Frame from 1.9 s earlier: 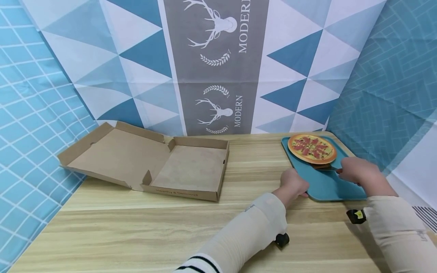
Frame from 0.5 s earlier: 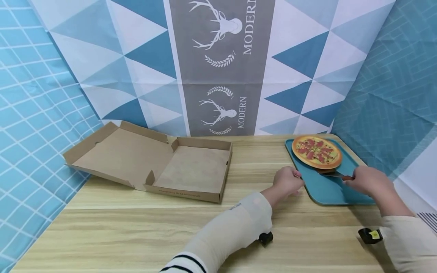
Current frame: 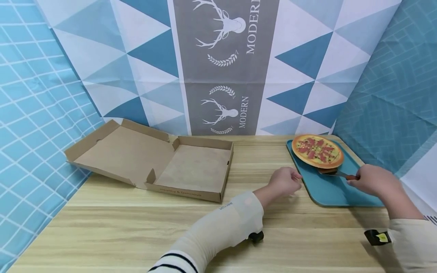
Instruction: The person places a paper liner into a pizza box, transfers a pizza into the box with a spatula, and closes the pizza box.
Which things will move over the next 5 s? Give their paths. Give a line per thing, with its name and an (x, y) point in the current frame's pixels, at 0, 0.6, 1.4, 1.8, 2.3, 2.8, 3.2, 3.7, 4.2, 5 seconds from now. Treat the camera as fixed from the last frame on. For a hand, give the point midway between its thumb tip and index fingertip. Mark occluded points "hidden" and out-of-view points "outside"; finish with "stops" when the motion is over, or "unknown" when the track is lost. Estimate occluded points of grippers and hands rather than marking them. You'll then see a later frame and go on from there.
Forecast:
round toy pizza: hidden (304, 150) (287, 149) (275, 147) (259, 146) (247, 144) (236, 145) (220, 147) (205, 150) (200, 156)
metal spatula with wooden handle: hidden (325, 172) (311, 170) (303, 167) (287, 164) (276, 162) (266, 162) (250, 161) (235, 163) (230, 165)
left hand: (299, 184) (297, 186) (282, 191) (257, 182) (219, 175) (193, 173) (168, 169) (148, 172) (149, 181) (144, 181)

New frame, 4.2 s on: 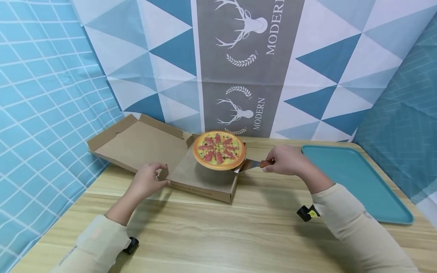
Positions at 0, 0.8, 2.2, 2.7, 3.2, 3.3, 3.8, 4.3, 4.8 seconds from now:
round toy pizza: (219, 149) (214, 155) (209, 161) stops
metal spatula with wooden handle: (249, 165) (244, 166) (235, 168) (233, 168) (233, 168) (233, 167) (233, 164) (234, 162) (234, 160)
right hand: (264, 172) (259, 172) (249, 168) (248, 168) (246, 168) (246, 167) (244, 159) (244, 153) (247, 148)

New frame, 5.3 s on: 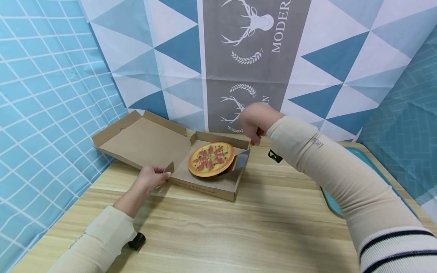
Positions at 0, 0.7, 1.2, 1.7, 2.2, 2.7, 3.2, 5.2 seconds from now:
metal spatula with wooden handle: (241, 157) (253, 154) (259, 149) (260, 153) (268, 159) (281, 165) (302, 170) (356, 180)
left hand: (162, 173) (162, 174) (162, 174) (162, 173) (162, 172) (162, 173) (161, 171) (193, 182)
right hand: (255, 143) (267, 134) (276, 132) (284, 146) (287, 163) (300, 173) (322, 182) (380, 198)

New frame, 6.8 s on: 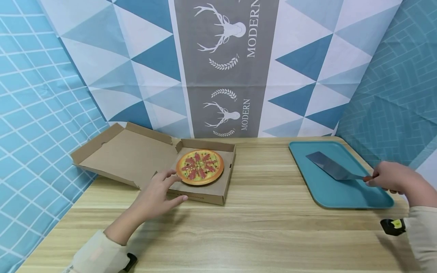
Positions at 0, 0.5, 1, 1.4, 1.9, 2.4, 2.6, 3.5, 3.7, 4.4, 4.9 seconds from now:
round toy pizza: (199, 167) (199, 167) (199, 167) (199, 167) (199, 167) (199, 167) (199, 167) (200, 174) (199, 177) (198, 179) (197, 182)
left hand: (179, 190) (178, 189) (176, 188) (162, 187) (138, 183) (113, 180) (122, 177) stops

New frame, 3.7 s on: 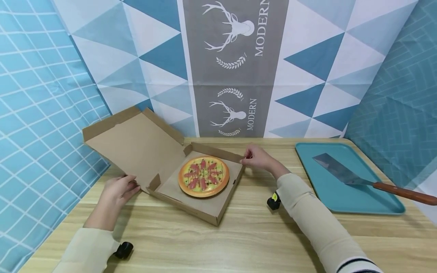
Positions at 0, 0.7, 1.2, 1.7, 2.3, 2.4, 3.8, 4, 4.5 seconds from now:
round toy pizza: (203, 176) (203, 179) (202, 182) (199, 188) (197, 193) (197, 193) (200, 190) (204, 190) (212, 187)
cardboard pizza box: (172, 167) (172, 165) (172, 167) (173, 167) (176, 170) (175, 170) (185, 169) (189, 169) (200, 165)
left hand: (129, 177) (129, 174) (130, 177) (128, 177) (132, 169) (132, 169) (144, 168) (149, 166) (159, 160)
right hand: (240, 161) (241, 167) (239, 170) (239, 179) (238, 189) (237, 188) (233, 179) (236, 178) (245, 177)

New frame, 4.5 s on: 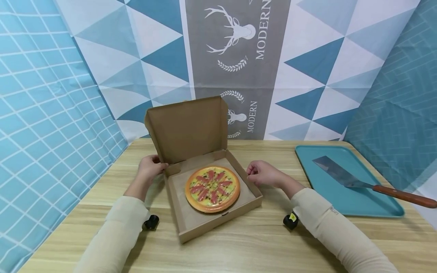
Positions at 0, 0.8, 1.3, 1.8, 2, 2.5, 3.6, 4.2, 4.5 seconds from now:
round toy pizza: (212, 189) (223, 185) (230, 182) (232, 182) stops
cardboard pizza box: (201, 167) (213, 163) (223, 161) (226, 160) (227, 161) (229, 160) (230, 158) (230, 153) (229, 153)
left hand: (160, 161) (174, 156) (186, 153) (190, 150) (191, 150) (193, 148) (195, 139) (191, 135) (192, 135)
right hand: (245, 179) (256, 178) (263, 180) (263, 167) (259, 157) (256, 144) (253, 135) (254, 131) (254, 131)

